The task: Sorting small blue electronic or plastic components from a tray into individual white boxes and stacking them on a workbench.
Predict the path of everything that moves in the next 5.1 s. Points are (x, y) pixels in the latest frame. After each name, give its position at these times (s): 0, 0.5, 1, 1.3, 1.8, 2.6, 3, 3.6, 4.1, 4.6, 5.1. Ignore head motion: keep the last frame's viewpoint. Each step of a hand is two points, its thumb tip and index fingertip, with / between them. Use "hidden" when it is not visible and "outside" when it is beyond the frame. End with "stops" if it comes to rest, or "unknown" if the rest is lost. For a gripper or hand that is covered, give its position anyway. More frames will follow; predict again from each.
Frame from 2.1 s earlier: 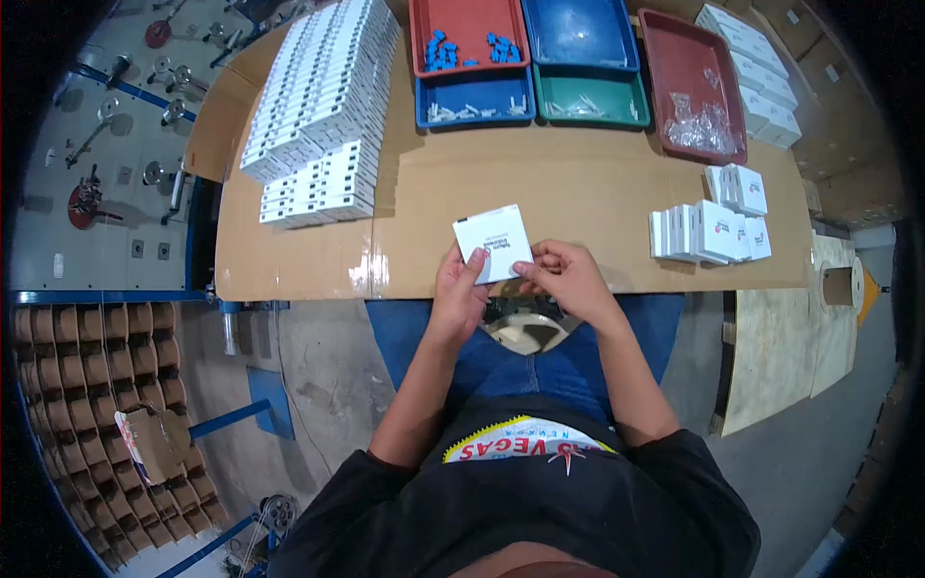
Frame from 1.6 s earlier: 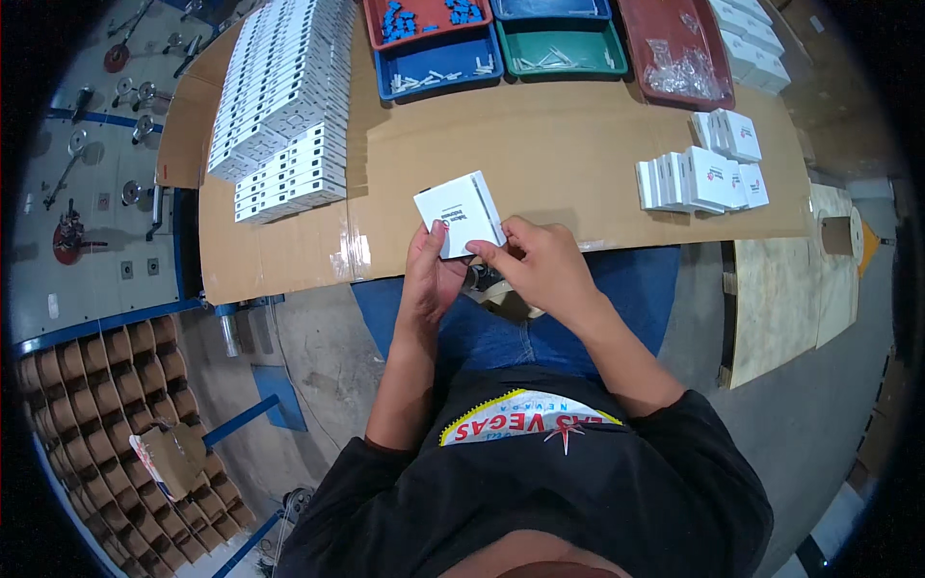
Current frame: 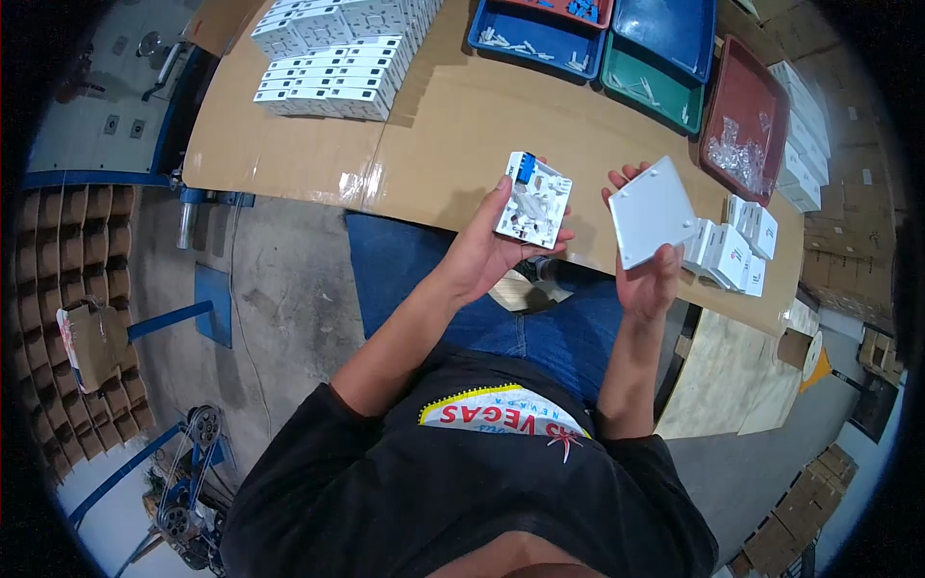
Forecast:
white plastic box base with blue connector: (533, 201) (529, 202) (528, 203) (527, 204) (528, 206) (524, 213) (523, 224) (524, 220) (524, 217) (524, 218) (526, 207)
white box lid with printed logo: (652, 212) (562, 207) (551, 209) (545, 210) (542, 213) (532, 213) (531, 214) (534, 209) stops
left hand: (500, 175)/(544, 169) (507, 180)/(543, 179) (510, 181)/(543, 186) (513, 181)/(543, 186) (516, 186)/(541, 187) (506, 184)/(537, 194) (500, 178)/(545, 194) (500, 174)/(550, 191) (501, 173)/(550, 192) (500, 175)/(548, 192) (495, 179)/(540, 188)
right hand: (670, 250)/(652, 169) (543, 253)/(586, 169) unknown

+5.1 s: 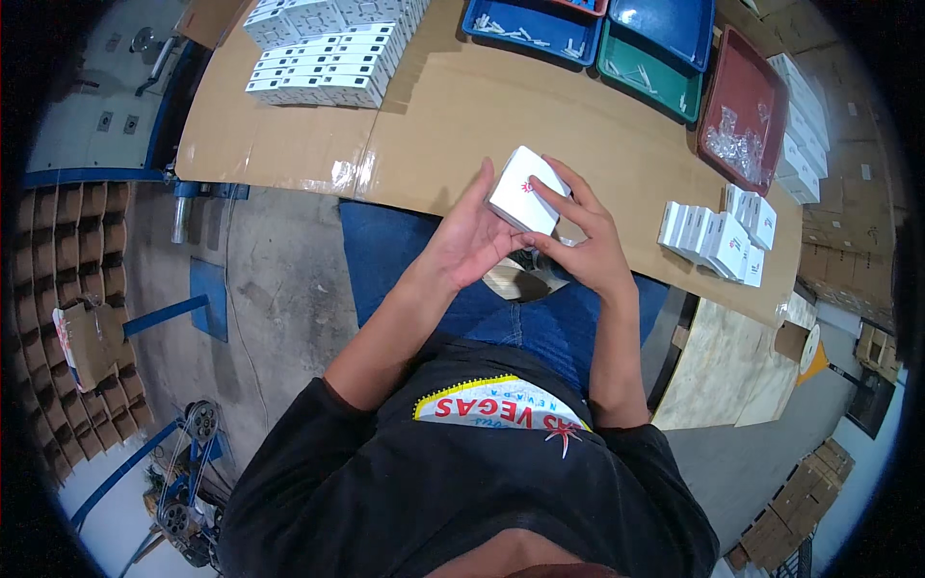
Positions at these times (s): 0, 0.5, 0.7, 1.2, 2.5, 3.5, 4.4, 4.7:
white plastic box base with blue connector: (522, 192) (534, 166) (531, 166) (511, 159) (493, 218) (514, 190) stops
white box lid with printed logo: (529, 192) (532, 173) (528, 177) (506, 184) (488, 245) (521, 194) stops
left hand: (489, 164)/(535, 174) (509, 181)/(521, 164) (501, 183)/(511, 162) (488, 192)/(495, 157) (470, 224)/(493, 197) (522, 210)/(525, 158) (499, 158)/(537, 157) (502, 160)/(534, 157)
right hand: (530, 242)/(529, 183) (539, 219)/(566, 165) (528, 223)/(538, 192) (527, 219)/(536, 189) (532, 242)/(543, 195) (523, 239)/(551, 157) stops

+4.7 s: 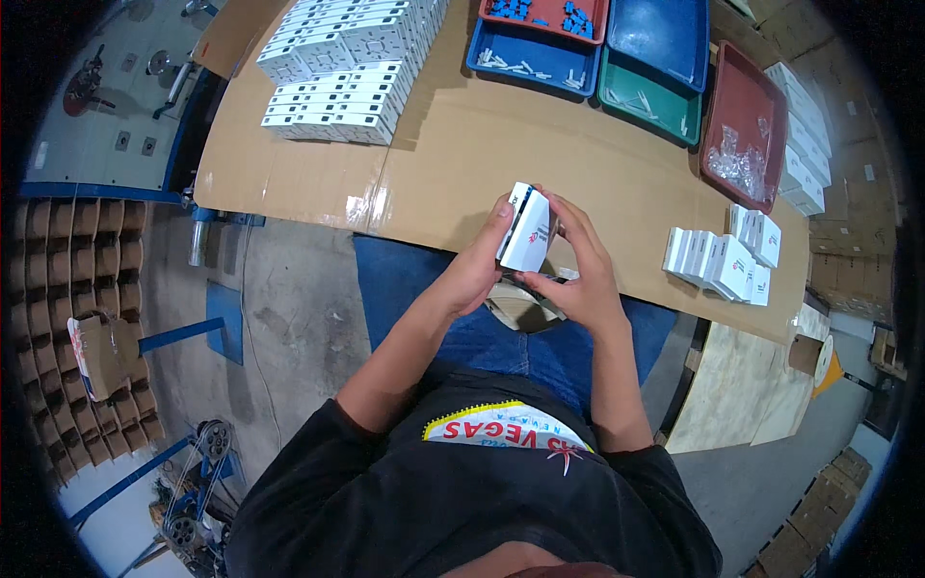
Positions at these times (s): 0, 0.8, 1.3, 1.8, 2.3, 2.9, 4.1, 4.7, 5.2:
white plastic box base with blue connector: (516, 223) (519, 222) (519, 213) (524, 217) (530, 207) (493, 197) (504, 290) (512, 203) (505, 207)
white box lid with printed logo: (530, 231) (532, 230) (542, 221) (539, 226) (532, 214) (491, 221) (500, 317) (514, 213) (515, 223)
left hand: (505, 198)/(538, 193) (504, 198)/(530, 190) (546, 263)/(525, 187) (542, 249)/(524, 179) (517, 227)/(519, 202) (473, 241)/(483, 201) (478, 330)/(464, 265) (520, 234)/(500, 195) (524, 241)/(508, 167)
right hand: (525, 275)/(549, 196) (525, 273)/(551, 194) (540, 266)/(564, 193) (538, 266)/(560, 192) (541, 249)/(568, 198) (516, 260)/(529, 237) (560, 354)/(577, 269) (555, 220)/(554, 201) (530, 253)/(551, 192)

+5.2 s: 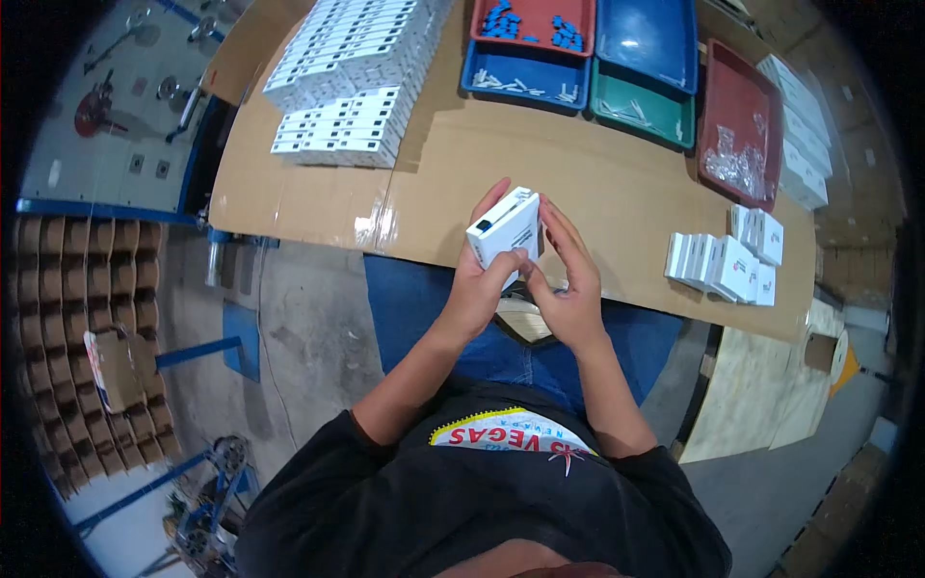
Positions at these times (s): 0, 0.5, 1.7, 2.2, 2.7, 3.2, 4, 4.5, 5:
white plastic box base with blue connector: (502, 224) (508, 232) (503, 241) (519, 253) (526, 258) (523, 259) (518, 263) (513, 250) (517, 249)
white box lid with printed logo: (512, 238) (521, 239) (514, 241) (525, 251) (582, 232) (592, 234) (543, 244) (525, 251) (527, 252)
left hand: (521, 256)/(504, 184) (476, 225)/(507, 188) (467, 209)/(514, 196) (490, 214)/(543, 221) (490, 211)/(559, 235) (495, 216)/(555, 238) (498, 216)/(550, 233) (497, 217)/(539, 233) (492, 218)/(530, 227)
right hand: (528, 267)/(545, 207) (515, 282)/(534, 210) (494, 293)/(523, 213) (519, 290)/(525, 229) (615, 230)/(577, 201) (638, 222)/(578, 204) (530, 278)/(545, 227) (516, 291)/(527, 238) (518, 297)/(521, 239)

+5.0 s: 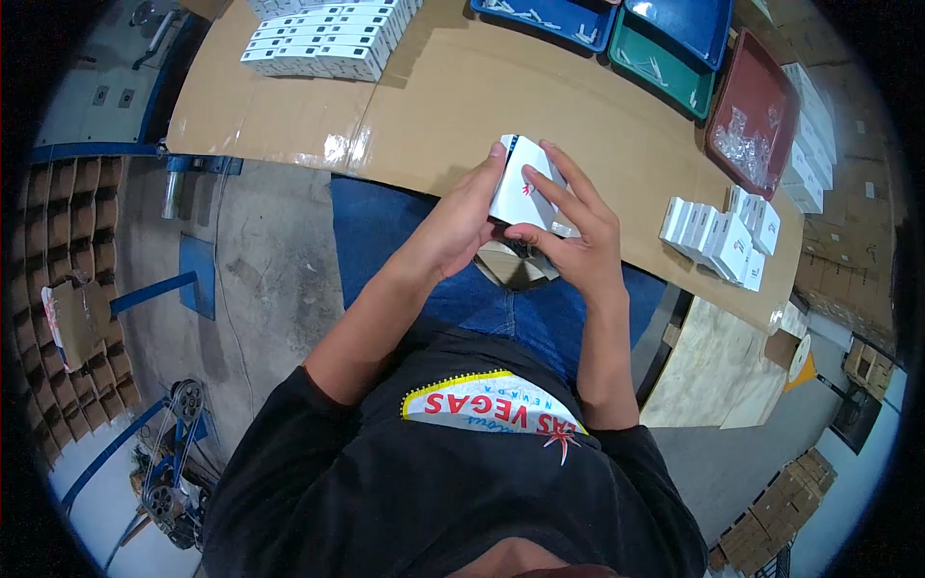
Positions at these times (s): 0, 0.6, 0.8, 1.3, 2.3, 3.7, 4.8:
white plastic box base with blue connector: (515, 181) (517, 181) (515, 181) (519, 185) (515, 164) (513, 157) (552, 196)
white box lid with printed logo: (529, 185) (530, 188) (542, 185) (532, 189) (511, 191) (515, 160) (553, 213)
left hand: (494, 141)/(530, 160) (501, 142)/(540, 158) (500, 144)/(538, 157) (502, 147)/(540, 159) (497, 203)/(499, 170) (509, 176)/(504, 153) (538, 229)/(548, 183)
right hand: (511, 235)/(525, 170) (515, 235)/(530, 174) (524, 233)/(543, 170) (518, 235)/(532, 175) (525, 224)/(534, 200) (547, 185)/(535, 187) (574, 207)/(578, 176)

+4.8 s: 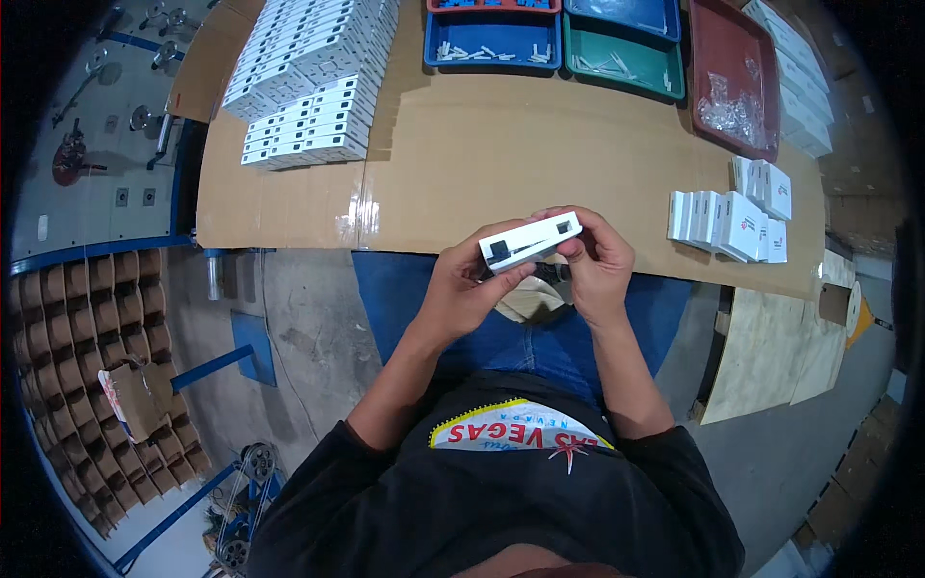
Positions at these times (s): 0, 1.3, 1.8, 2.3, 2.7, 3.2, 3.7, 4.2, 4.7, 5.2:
white plastic box base with blue connector: (530, 237) (552, 242) (548, 255) (547, 249) (511, 211) (497, 196) (527, 207) (516, 216) (530, 203) (403, 101)
white box lid with printed logo: (535, 253) (544, 265) (538, 271) (546, 262) (511, 220) (506, 203) (528, 196) (514, 200) (531, 197) (402, 95)
left hand: (526, 271)/(526, 224) (531, 282)/(532, 230) (520, 279)/(515, 241) (522, 269)/(520, 240) (483, 213)/(485, 193) (484, 218)/(490, 192) (484, 215)/(489, 194) (494, 224)/(489, 202) (427, 234)/(437, 242) (380, 236)/(404, 259)
right hand: (551, 243)/(550, 211) (536, 273)/(559, 222) (526, 287)/(553, 239) (525, 277)/(542, 237) (528, 240)/(528, 210) (519, 221)/(549, 175) (540, 214)/(529, 198) (526, 226)/(528, 206) (544, 214)/(547, 199) (424, 101)/(430, 81)

